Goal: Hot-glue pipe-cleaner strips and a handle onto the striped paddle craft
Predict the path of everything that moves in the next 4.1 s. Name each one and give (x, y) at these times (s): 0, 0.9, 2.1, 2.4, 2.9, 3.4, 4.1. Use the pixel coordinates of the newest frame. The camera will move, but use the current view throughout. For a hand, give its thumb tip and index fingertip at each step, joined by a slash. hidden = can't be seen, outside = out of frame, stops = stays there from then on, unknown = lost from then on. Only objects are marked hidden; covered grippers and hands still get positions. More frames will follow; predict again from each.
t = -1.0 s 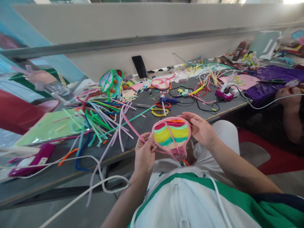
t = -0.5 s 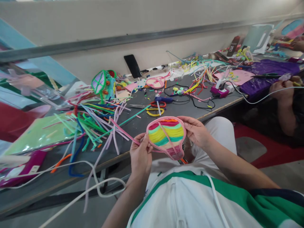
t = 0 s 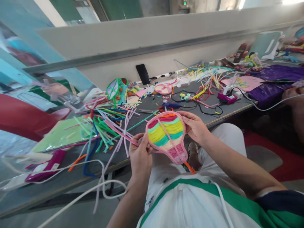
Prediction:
striped pipe-cleaner paddle with orange handle: (168, 135) (169, 138) (167, 138) (167, 138) (167, 138) (170, 142) (170, 142)
pink pipe cleaner: (133, 142) (138, 147) (138, 144) (138, 144) (137, 144) (134, 150) (137, 148)
left hand: (148, 135)/(145, 136) (150, 139)/(149, 135) (148, 137)/(146, 138) (148, 137)/(146, 139) (148, 137)/(146, 140) (147, 142)/(145, 143) (149, 139)/(147, 141)
right hand: (182, 118)/(179, 113) (179, 123)/(179, 117) (184, 126)/(180, 118) (183, 126)/(180, 120) (182, 127)/(179, 122) (186, 123)/(185, 123) (186, 121)/(184, 120)

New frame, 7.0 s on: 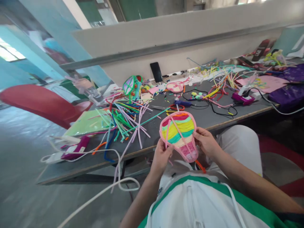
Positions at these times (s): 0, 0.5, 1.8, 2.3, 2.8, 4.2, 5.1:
striped pipe-cleaner paddle with orange handle: (180, 134) (174, 139) (180, 137) (181, 141) (177, 141) (180, 138) (180, 141)
pink pipe cleaner: hidden (149, 145) (153, 148) (155, 140) (150, 136) (154, 141) (159, 138)
right hand: (193, 133)/(190, 130) (187, 141)/(183, 134) (190, 139)/(187, 132) unknown

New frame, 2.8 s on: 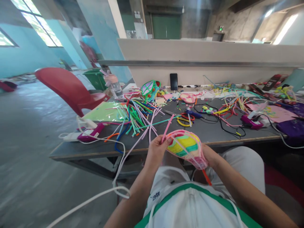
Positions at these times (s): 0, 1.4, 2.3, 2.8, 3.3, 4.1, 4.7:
striped pipe-cleaner paddle with orange handle: (187, 147) (189, 145) (189, 148) (186, 159) (181, 168) stops
pink pipe cleaner: (164, 137) (166, 142) (170, 141) hidden hidden (149, 158) (148, 160)
left hand: (172, 139)/(171, 140) (176, 143)/(174, 143) (169, 148)/(168, 142) (168, 151)/(177, 145) unknown
right hand: (193, 144)/(188, 145) (197, 138)/(193, 138) (196, 151)/(191, 143) (192, 164)/(185, 156) (187, 171)/(183, 167) (186, 163)/(181, 165) (185, 164)/(180, 166)

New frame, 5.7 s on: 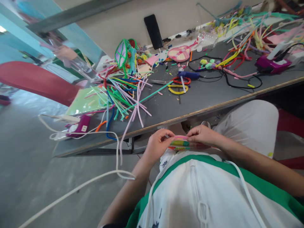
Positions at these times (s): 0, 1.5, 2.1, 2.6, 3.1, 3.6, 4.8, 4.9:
striped pipe-cleaner paddle with orange handle: (181, 143) (180, 143) (179, 143) (182, 139) (184, 137) (189, 130) (186, 126) (187, 125)
left hand: (174, 138)/(175, 137) (174, 137)/(174, 138) (174, 135)/(173, 137) (170, 132)/(172, 131) (165, 135)/(167, 135) (166, 138)/(168, 138) (164, 129)/(164, 131) (164, 127)/(165, 129)
right hand: (187, 141)/(185, 141) (190, 137)/(186, 137) (188, 140)/(185, 135) (195, 134)/(190, 127) (198, 129)/(195, 124) (205, 121)/(203, 117) (201, 112)/(200, 114) (201, 111)/(200, 113)

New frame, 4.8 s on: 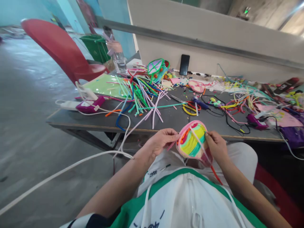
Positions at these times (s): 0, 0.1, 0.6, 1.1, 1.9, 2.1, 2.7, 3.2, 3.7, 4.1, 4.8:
striped pipe-cleaner paddle with orange handle: (194, 142) (195, 141) (196, 142) (193, 146) (207, 154) (199, 147) (203, 142) (200, 133) (203, 112) (194, 96) (194, 102)
pink pipe cleaner: (172, 145) (172, 144) (175, 145) (172, 149) (196, 131) hidden hidden hidden hidden hidden hidden
left hand: (182, 136)/(177, 139) (181, 135)/(177, 137) (183, 137)/(182, 136) (184, 141)/(182, 143) (199, 143)/(199, 141) (197, 135)/(193, 137) (201, 124)/(200, 127) (195, 114)/(195, 118) unknown

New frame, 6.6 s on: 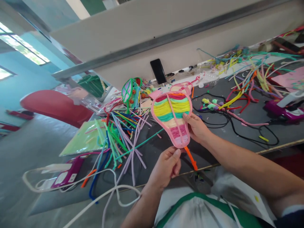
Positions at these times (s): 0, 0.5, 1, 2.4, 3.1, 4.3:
striped pipe-cleaner paddle with orange handle: (173, 117) (173, 118) (173, 117) (174, 116) (167, 119) (174, 121)
pink pipe cleaner: hidden (182, 160) (181, 164) hidden (160, 157) (159, 155)
left hand: (179, 148)/(184, 152) (180, 144)/(192, 151) (182, 145)/(193, 151) (182, 142)/(178, 139) (171, 142)/(170, 141) (165, 137)/(171, 140)
right hand: (183, 114)/(178, 112) (184, 117)/(180, 114) (184, 116)/(180, 113) (184, 114)/(180, 110) (181, 127)/(176, 117) (186, 117)/(188, 109)

